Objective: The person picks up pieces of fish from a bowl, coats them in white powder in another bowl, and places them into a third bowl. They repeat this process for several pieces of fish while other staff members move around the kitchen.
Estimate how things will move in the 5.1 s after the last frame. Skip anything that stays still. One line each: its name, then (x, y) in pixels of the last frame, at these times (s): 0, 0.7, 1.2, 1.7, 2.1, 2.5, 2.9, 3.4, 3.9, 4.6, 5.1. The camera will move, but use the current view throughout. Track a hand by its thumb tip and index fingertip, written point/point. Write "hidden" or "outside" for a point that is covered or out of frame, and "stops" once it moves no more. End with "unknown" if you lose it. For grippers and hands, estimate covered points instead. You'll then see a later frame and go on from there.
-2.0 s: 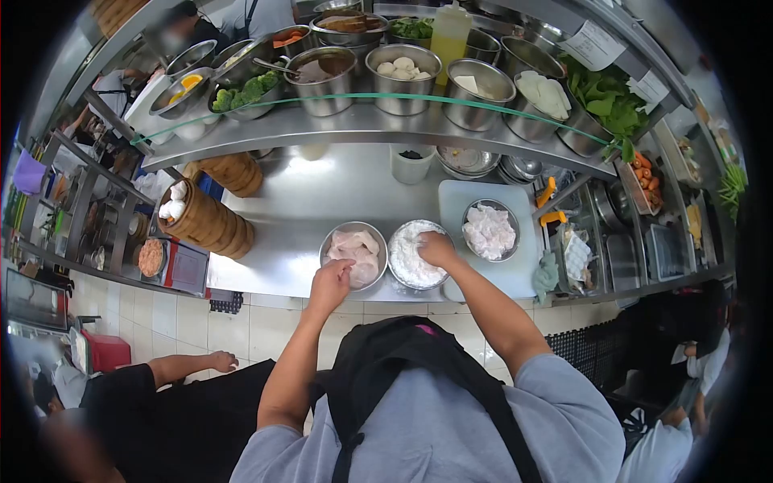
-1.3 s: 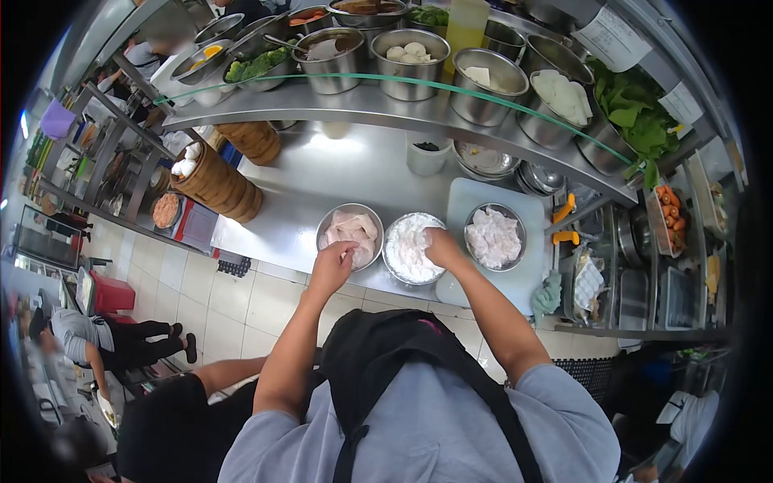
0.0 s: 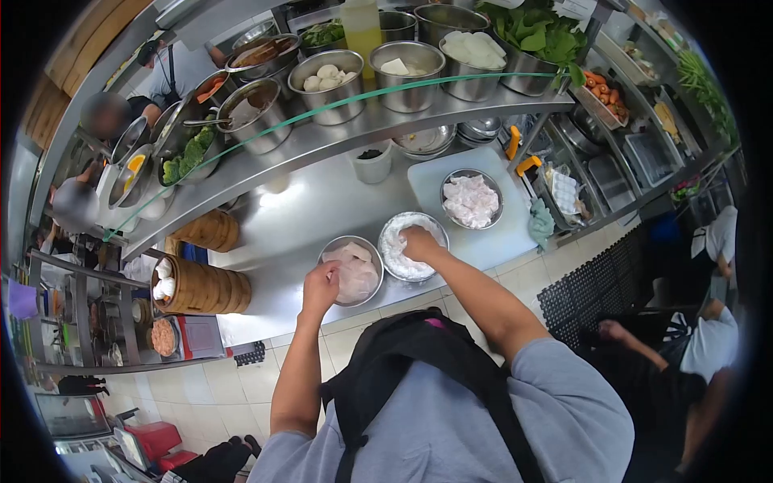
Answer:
pale fish slice: (400, 246) (440, 209) (477, 186) (470, 185) hidden hidden hidden hidden hidden hidden hidden
pale fish slice: hidden hidden hidden (349, 254) (415, 246) (402, 246) (404, 249) (405, 244) (404, 245) (410, 243) (452, 211)
left hand: (336, 269)/(339, 260) (364, 263)/(359, 250) (356, 257)/(353, 252) (353, 255)/(350, 249) (402, 248)/(405, 243) (362, 266)/(369, 253) (338, 277)/(342, 266) (336, 278)/(338, 267) (362, 281)/(356, 260) (349, 272)/(346, 254) (343, 258)/(335, 248)
right hand: (406, 247)/(400, 233) (442, 208)/(440, 197) (485, 178)/(484, 168) (486, 183)/(481, 168) (431, 212)/(427, 200) (407, 248)/(408, 239) (417, 254)/(407, 239) (415, 246)/(411, 229) (419, 247)/(415, 238) (421, 241)/(415, 233) (460, 210)/(449, 202)

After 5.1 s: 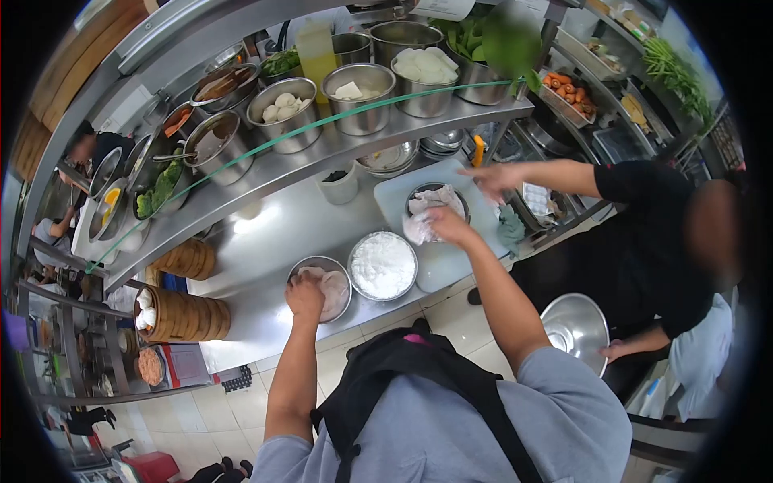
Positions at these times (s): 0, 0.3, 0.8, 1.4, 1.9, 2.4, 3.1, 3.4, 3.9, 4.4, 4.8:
pale fish slice: (418, 226) (436, 208) hidden hidden hidden hidden hidden hidden hidden hidden hidden
pale fish slice: hidden hidden (308, 277) (306, 278) (385, 266) (373, 268) (373, 265) (373, 266) (433, 213) (429, 215) hidden
pale fish slice: hidden hidden hidden hidden hidden hidden hidden hidden (308, 283) (380, 273) (372, 267)
left hand: (315, 280)/(306, 271) (317, 280)/(308, 272) (315, 282)/(307, 271) (307, 280)/(301, 273) (374, 258)/(376, 248) (334, 264)/(335, 255) (307, 295)/(308, 286) (323, 299)/(323, 289) (314, 287)/(308, 277) (378, 269)/(378, 256) (336, 274)/(335, 257)
right hand: (425, 224)/(415, 218) (449, 202)/(446, 191) (392, 250)/(388, 241) (385, 272)/(373, 262) (393, 246)/(392, 236) (377, 269)/(371, 255) (383, 266)/(369, 252) (384, 267)/(372, 261) (445, 212)/(436, 202) (440, 216)/(429, 204) (378, 270)/(370, 255)

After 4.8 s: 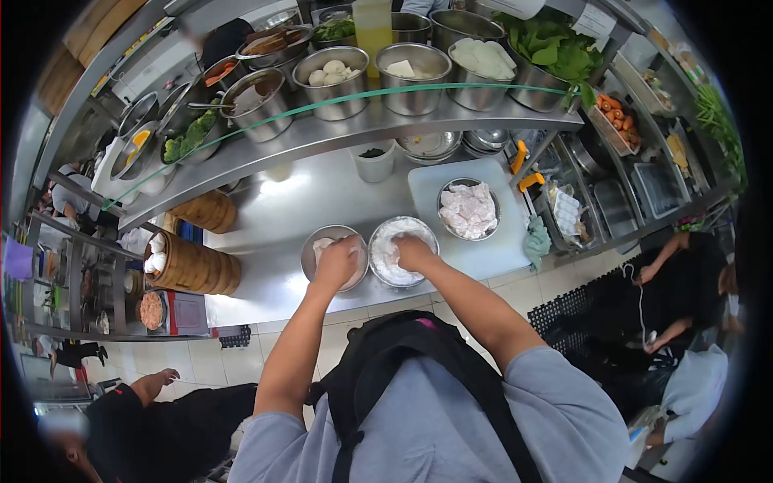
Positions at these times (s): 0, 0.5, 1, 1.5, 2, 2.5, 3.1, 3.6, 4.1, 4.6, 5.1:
pale fish slice: (393, 251) (395, 249) (395, 246) (396, 251) (465, 188) (454, 199) hidden hidden hidden hidden hidden
pale fish slice: hidden hidden hidden hidden hidden (338, 258) (392, 251) (391, 255) (397, 248) stops
left hand: (355, 251)/(358, 234) (352, 273)/(353, 262) (351, 273)/(353, 259) (351, 272)/(351, 259) (345, 277)/(340, 264) (343, 267)/(341, 256) (348, 253)/(355, 242) (348, 275)/(348, 252) (347, 273)/(350, 252) (347, 270)/(349, 253) (348, 259)/(344, 251)
right hand: (399, 255)/(393, 238) (405, 256)/(398, 237) (404, 249)/(397, 232) (408, 253)/(400, 240) (471, 186)/(467, 172) (461, 197)/(455, 186) (401, 254)/(394, 243) (398, 259)/(391, 243) (402, 252)/(396, 234) stops

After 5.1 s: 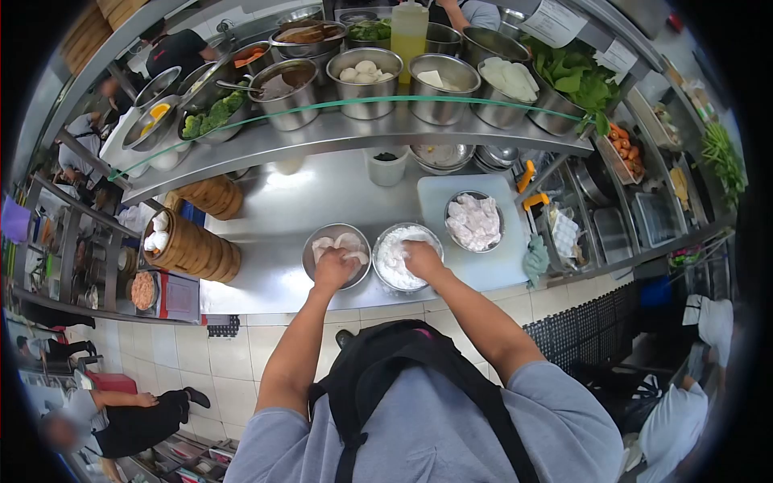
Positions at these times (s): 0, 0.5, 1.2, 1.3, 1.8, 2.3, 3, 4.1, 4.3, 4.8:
pale fish slice: (400, 255) (398, 255) (473, 222) (473, 219) hidden hidden hidden hidden hidden hidden
pale fish slice: hidden hidden (353, 251) (355, 250) (400, 248) (401, 248) (397, 251) (477, 214) (462, 214) hidden
pale fish slice: hidden hidden hidden hidden hidden hidden hidden (343, 249) (391, 251) (393, 254)
left hand: (353, 259)/(350, 250) (341, 258)/(338, 251) (356, 257)/(359, 251) (354, 254)/(354, 248) (388, 242)/(386, 236) (325, 263)/(327, 256) (345, 272)/(346, 256) (342, 252)/(345, 239) (387, 246)/(398, 232) (356, 262)/(365, 249)
right hand: (409, 258)/(404, 242) (408, 252)/(403, 237) (477, 228)/(478, 213) (480, 229)/(480, 213) (416, 237)/(418, 223) (405, 252)/(407, 234) (407, 255)/(398, 243) (491, 217)/(489, 202) (465, 210)/(465, 198) (402, 255)/(398, 238)

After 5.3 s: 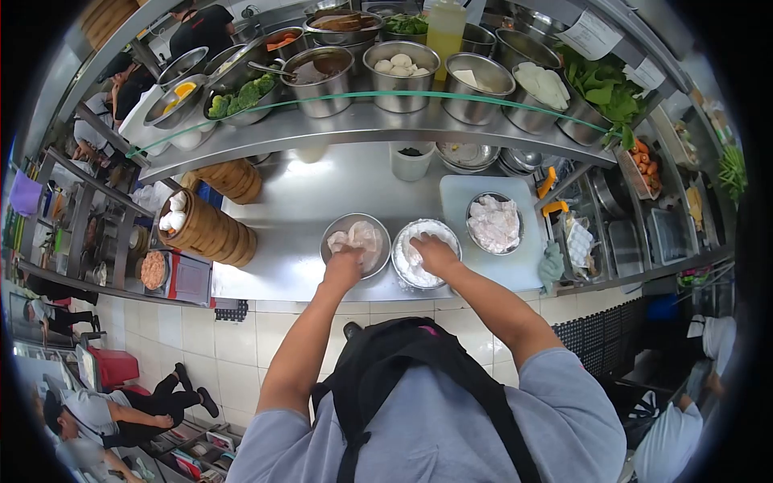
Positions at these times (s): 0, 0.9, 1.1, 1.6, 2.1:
pale fish slice: (412, 252) (421, 249) (420, 250) (502, 217) (499, 224)
left hand: (358, 261)/(362, 247) (365, 257)/(371, 245) (367, 255)/(368, 245) (368, 255)/(363, 247) (357, 243)/(358, 239)
right hand: (423, 259)/(414, 240) (430, 251)/(427, 240) (430, 252)/(425, 238) (515, 219)/(509, 205) (517, 225)/(519, 215)

